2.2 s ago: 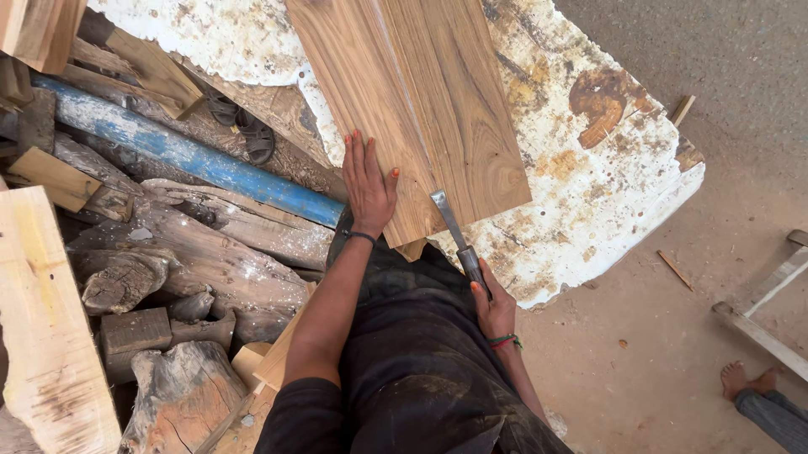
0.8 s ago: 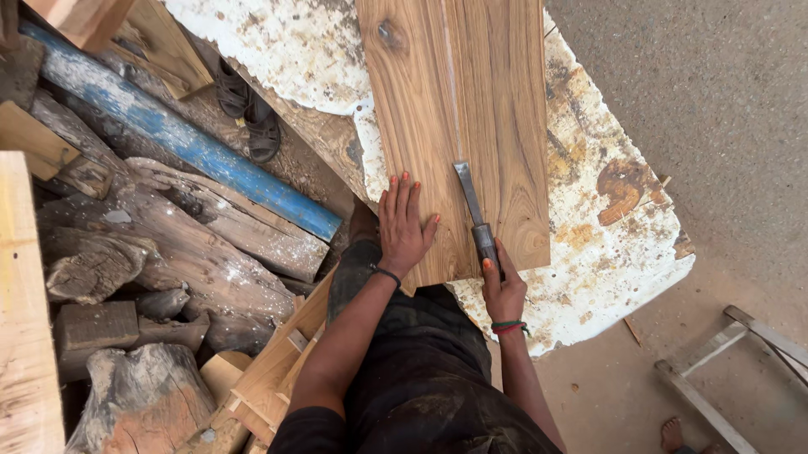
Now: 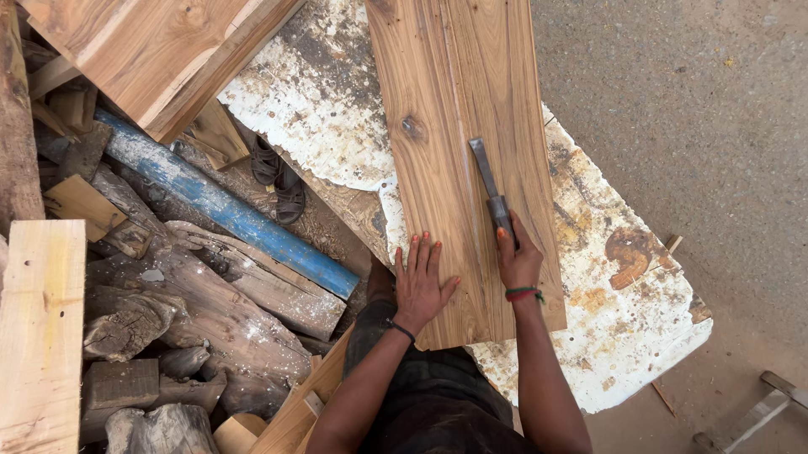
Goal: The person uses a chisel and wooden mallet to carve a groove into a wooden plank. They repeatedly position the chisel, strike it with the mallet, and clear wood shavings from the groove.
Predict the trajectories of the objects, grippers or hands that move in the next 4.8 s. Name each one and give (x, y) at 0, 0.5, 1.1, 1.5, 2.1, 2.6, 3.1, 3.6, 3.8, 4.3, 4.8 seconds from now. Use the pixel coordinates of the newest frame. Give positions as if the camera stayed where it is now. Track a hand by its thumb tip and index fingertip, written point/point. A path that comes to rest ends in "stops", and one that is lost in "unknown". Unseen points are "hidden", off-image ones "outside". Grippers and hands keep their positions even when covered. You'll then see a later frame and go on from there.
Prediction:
metal chisel with dark handle: (494, 194) (492, 215) (480, 152) (489, 193) (488, 207) (485, 198) (476, 177) (479, 203) (480, 199) (486, 203) (482, 153)
left hand: (458, 277)/(436, 241) (454, 208)/(430, 177) (449, 199)/(426, 166) (459, 199)/(433, 169) (456, 202)/(433, 172) (457, 200)/(435, 169) (455, 197)/(433, 167) (458, 205)/(434, 175) stops
right hand: (502, 231)/(513, 213) (503, 248)/(512, 230) (492, 195)/(501, 179) (502, 224)/(511, 208) (491, 256)/(511, 218) (487, 244)/(497, 214) (479, 228)/(490, 199) (483, 247)/(494, 219) (484, 240)/(495, 212) (492, 246)/(502, 219) (487, 206)/(497, 177)

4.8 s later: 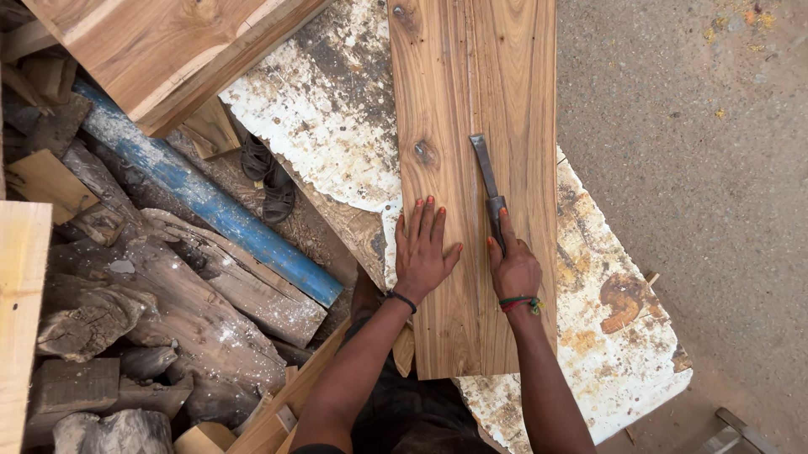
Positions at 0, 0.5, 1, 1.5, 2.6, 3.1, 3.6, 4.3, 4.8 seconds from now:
metal chisel with dark handle: (492, 193) (484, 125) (488, 62) (488, 15) outside (479, 73) (494, 34) (478, 46) (475, 43)
right hand: (490, 248)/(505, 220) (484, 174)/(499, 140) (489, 127)/(505, 89) (487, 73)/(504, 34) (508, 19)/outside (481, 125)/(496, 87) (489, 85)/(511, 45) (480, 97)/(498, 55) (476, 97)/(494, 59)

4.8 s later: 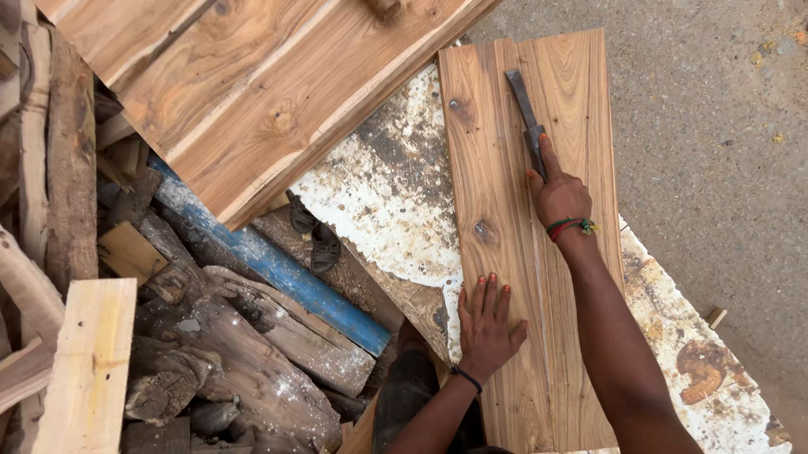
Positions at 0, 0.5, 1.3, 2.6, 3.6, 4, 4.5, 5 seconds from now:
metal chisel with dark handle: (530, 124) (531, 143) (527, 134) (569, 427) (587, 444) (594, 431) (592, 419) (582, 430)
wooden mallet: (383, 6) (383, 6) (383, 6) (383, 6) (383, 6) (383, 6) (383, 6) outside
left hand: (523, 320)/(504, 286) (520, 316)/(503, 280) (519, 319)/(501, 285) (514, 160)/(494, 101) outside (507, 342)/(498, 317) (379, 18)/outside outside
right hand: (530, 173)/(549, 138) (530, 194)/(549, 154) (529, 181)/(545, 142) outside outside outside (571, 425)/outside (543, 442)/outside

